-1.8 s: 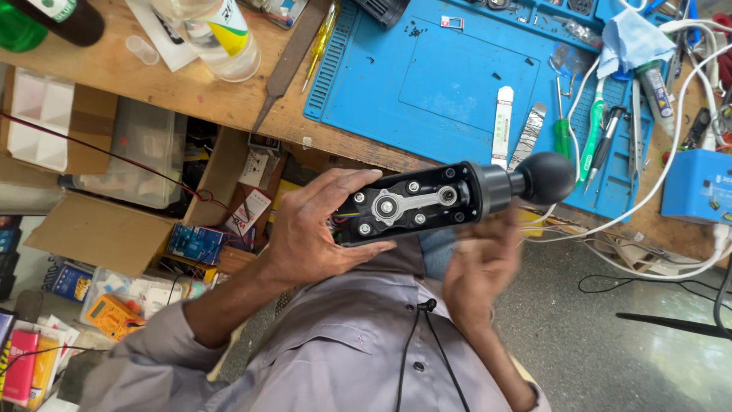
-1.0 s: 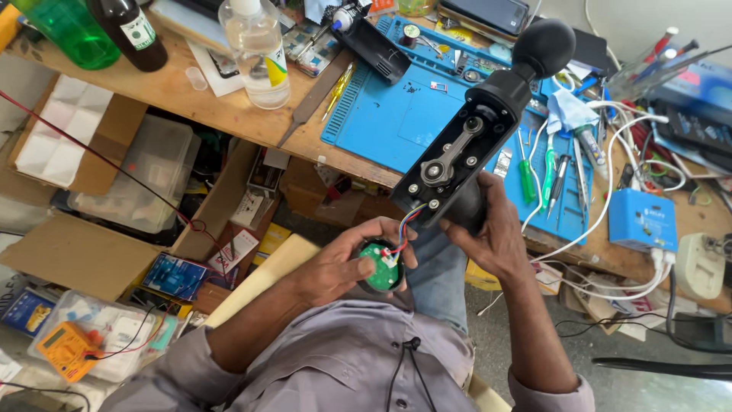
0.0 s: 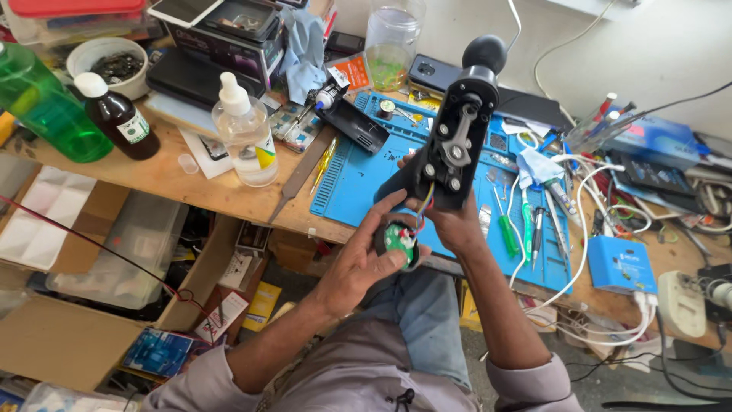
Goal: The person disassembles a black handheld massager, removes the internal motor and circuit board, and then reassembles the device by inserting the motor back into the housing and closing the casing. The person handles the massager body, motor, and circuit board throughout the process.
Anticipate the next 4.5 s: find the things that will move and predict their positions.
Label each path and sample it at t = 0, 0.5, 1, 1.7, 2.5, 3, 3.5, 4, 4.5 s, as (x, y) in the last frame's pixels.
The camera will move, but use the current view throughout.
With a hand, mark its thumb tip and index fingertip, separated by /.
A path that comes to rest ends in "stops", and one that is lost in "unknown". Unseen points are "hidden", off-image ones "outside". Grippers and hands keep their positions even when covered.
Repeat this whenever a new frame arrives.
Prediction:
black massage gun with ball head: (457, 143) (454, 128) (453, 120) (456, 137) (459, 171) (461, 165) (473, 148) stops
round black cap with green circuit board: (398, 241) (400, 213) (412, 200) (391, 225) (371, 222) (369, 214) (376, 214) stops
left hand: (400, 251)/(404, 194) (375, 218)/(394, 190) (397, 202)/(402, 177) (380, 228)/(383, 200) (361, 221)/(365, 198) (357, 211)/(367, 193) (362, 208)/(372, 193) (359, 204)/(371, 193) (366, 206)/(373, 190)
right hand: (408, 203)/(421, 161) (415, 191)/(427, 163) (416, 186)/(427, 156) (407, 200)/(427, 172) (414, 218)/(430, 206) (407, 215)/(429, 199) (412, 205)/(435, 184) stops

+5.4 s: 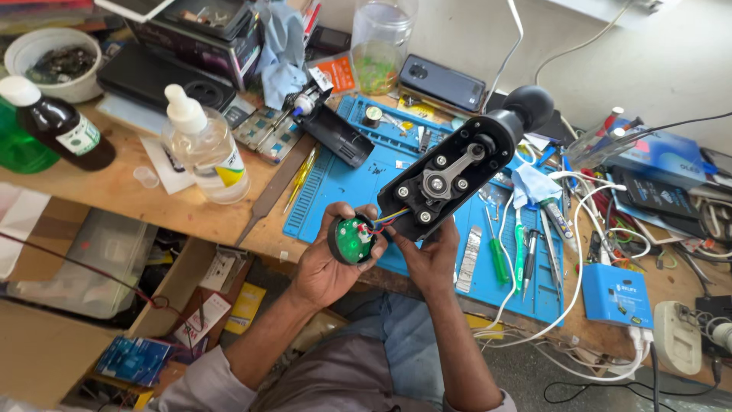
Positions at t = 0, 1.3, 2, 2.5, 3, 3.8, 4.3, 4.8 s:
black massage gun with ball head: (451, 172) (453, 156) (453, 151) (449, 153) (459, 147) (567, 268) outside outside
round black cap with green circuit board: (351, 238) (367, 249) (367, 246) (357, 235) (351, 199) (477, 384) outside outside
left hand: (338, 232)/(348, 213) (351, 246)/(361, 218) (354, 246)/(364, 213) (369, 263)/(354, 201) (325, 206)/(352, 178) outside/(489, 338) outside outside
right hand: (389, 231)/(415, 208) (394, 219)/(418, 192) (393, 217)/(416, 189) (389, 217)/(414, 186) (392, 215)/(425, 179) (460, 281)/(496, 257) outside outside

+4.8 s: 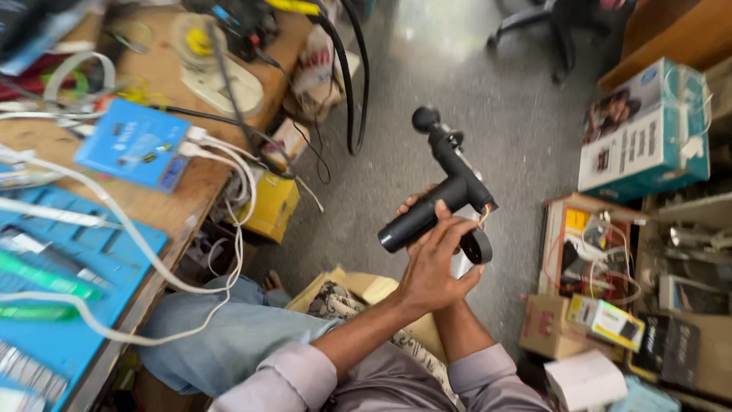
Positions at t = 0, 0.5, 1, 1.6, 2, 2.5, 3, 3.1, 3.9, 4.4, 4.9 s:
black massage gun with ball head: (454, 177) (444, 182) (388, 242) (314, 359) (305, 377) (380, 330) (514, 234) (528, 234) (512, 255) (445, 244) (399, 231)
round black cap with green circuit board: (476, 245) (418, 267) (425, 342) outside outside (478, 381) (563, 337) (567, 336) (539, 362) (454, 388) (412, 372)
left hand: (474, 268)/(468, 223) (411, 294)/(405, 243) (364, 409)/(344, 378) (153, 411)/(205, 337) outside/(142, 356) outside/(168, 377) (254, 366)/(248, 340) (296, 355)/(294, 329) (357, 315)/(360, 295) (452, 387)/(445, 379) (399, 399)/(380, 355)
right hand: (440, 203)/(432, 192) (396, 207)/(394, 207) (354, 303)/(360, 267) outside/(313, 386) outside/(308, 404) (409, 397)/(377, 344) (479, 292)/(481, 269) (490, 291)/(491, 277) (484, 311)/(489, 278) (413, 306)/(424, 305) (384, 298)/(391, 279)

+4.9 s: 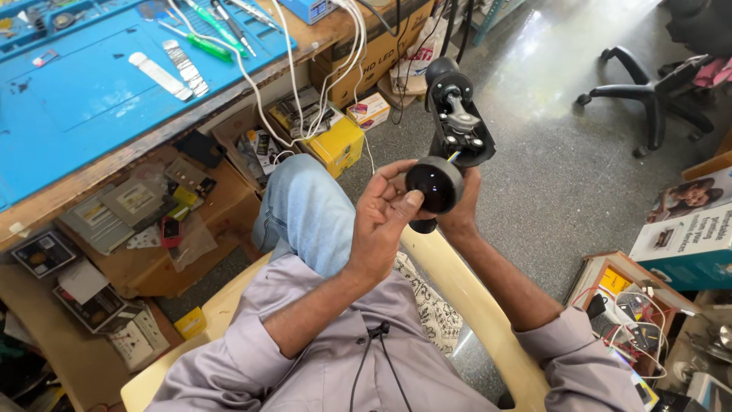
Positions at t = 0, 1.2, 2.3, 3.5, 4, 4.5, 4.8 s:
black massage gun with ball head: (457, 119) (456, 132) (370, 178) (367, 155) stops
round black cap with green circuit board: (433, 185) (427, 231) (315, 267) (333, 249) (332, 251) stops
left hand: (416, 199)/(414, 169) (417, 236)/(423, 207) (306, 276)/(304, 253) (327, 255)/(321, 226) (325, 258)/(317, 228) (321, 261)/(313, 231) (317, 259)/(310, 229)
right hand: (423, 175)/(434, 165) (417, 183)/(427, 179) (326, 231)/(332, 194) (326, 216)/(333, 189) stops

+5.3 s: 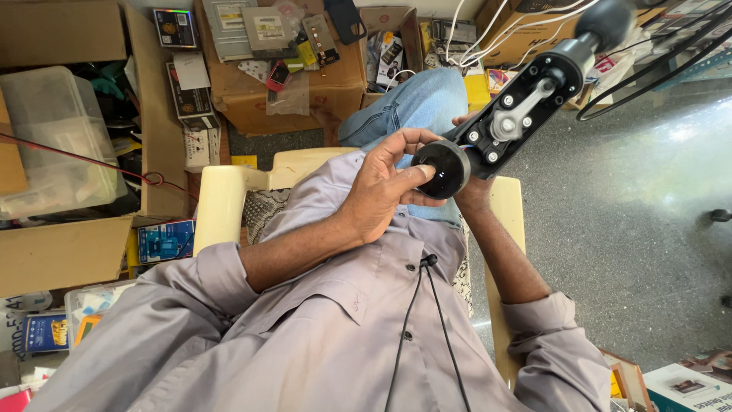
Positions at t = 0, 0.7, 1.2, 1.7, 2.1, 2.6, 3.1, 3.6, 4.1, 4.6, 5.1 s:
black massage gun with ball head: (520, 110) (522, 112) (522, 111) (521, 113) (520, 112) (518, 111) (520, 110) (511, 116) (527, 96) (494, 60) (468, 119)
round black cap with green circuit board: (440, 169) (439, 172) (438, 174) (438, 177) (439, 177) (439, 178) (440, 177) (418, 172) (411, 110) (386, 49) (365, 51)
left hand: (428, 171)/(438, 143) (427, 175)/(437, 145) (426, 176)/(436, 146) (427, 180)/(437, 150) (426, 180)/(437, 151) (428, 181)/(438, 150) (428, 182)/(439, 149) (426, 191)/(424, 146) (401, 99)/(424, 76) (365, 27)/(397, 27) (367, 74)/(381, 20)
right hand: (441, 142)/(464, 123) (440, 142)/(462, 124) (436, 142)/(461, 124) (437, 144)/(461, 125) (437, 144)/(460, 124) (438, 144)/(462, 123) (439, 145)/(463, 124) (429, 149)/(461, 121) (442, 134)/(483, 103) (432, 93)/(484, 75) (390, 134)/(423, 109)

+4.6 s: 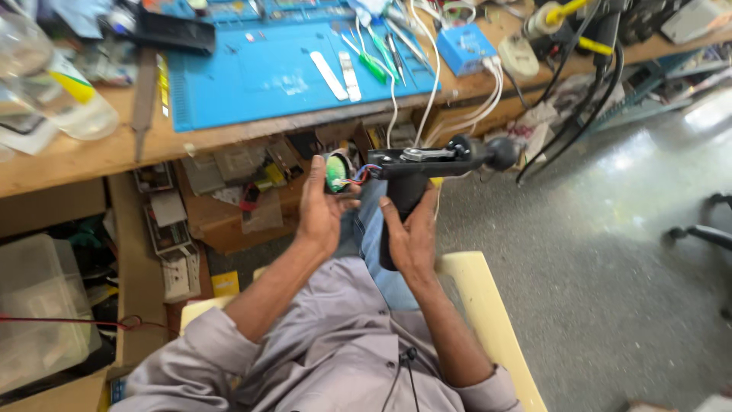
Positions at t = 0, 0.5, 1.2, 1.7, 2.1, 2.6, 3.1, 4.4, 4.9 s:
black massage gun with ball head: (426, 166) (419, 212) (386, 233) (369, 217) (367, 218) (372, 217) (380, 219) (376, 212) (382, 213)
round black cap with green circuit board: (336, 173) (317, 188) hidden hidden hidden hidden hidden hidden hidden
left hand: (315, 161)/(343, 154) (320, 208)/(326, 160) (355, 261)/(349, 213) (345, 252)/(341, 213) (344, 251)/(336, 211) (351, 252)/(341, 209) (357, 251)/(345, 205) (357, 242)/(344, 198) (360, 244)/(346, 199)
right hand: (382, 200)/(421, 177) (356, 238)/(379, 211) (348, 265)/(358, 242) (380, 253)/(382, 234) (465, 203)/(462, 183) (459, 202)/(456, 184) (460, 209)/(461, 183) (458, 206)/(460, 180) (464, 209)/(468, 184)

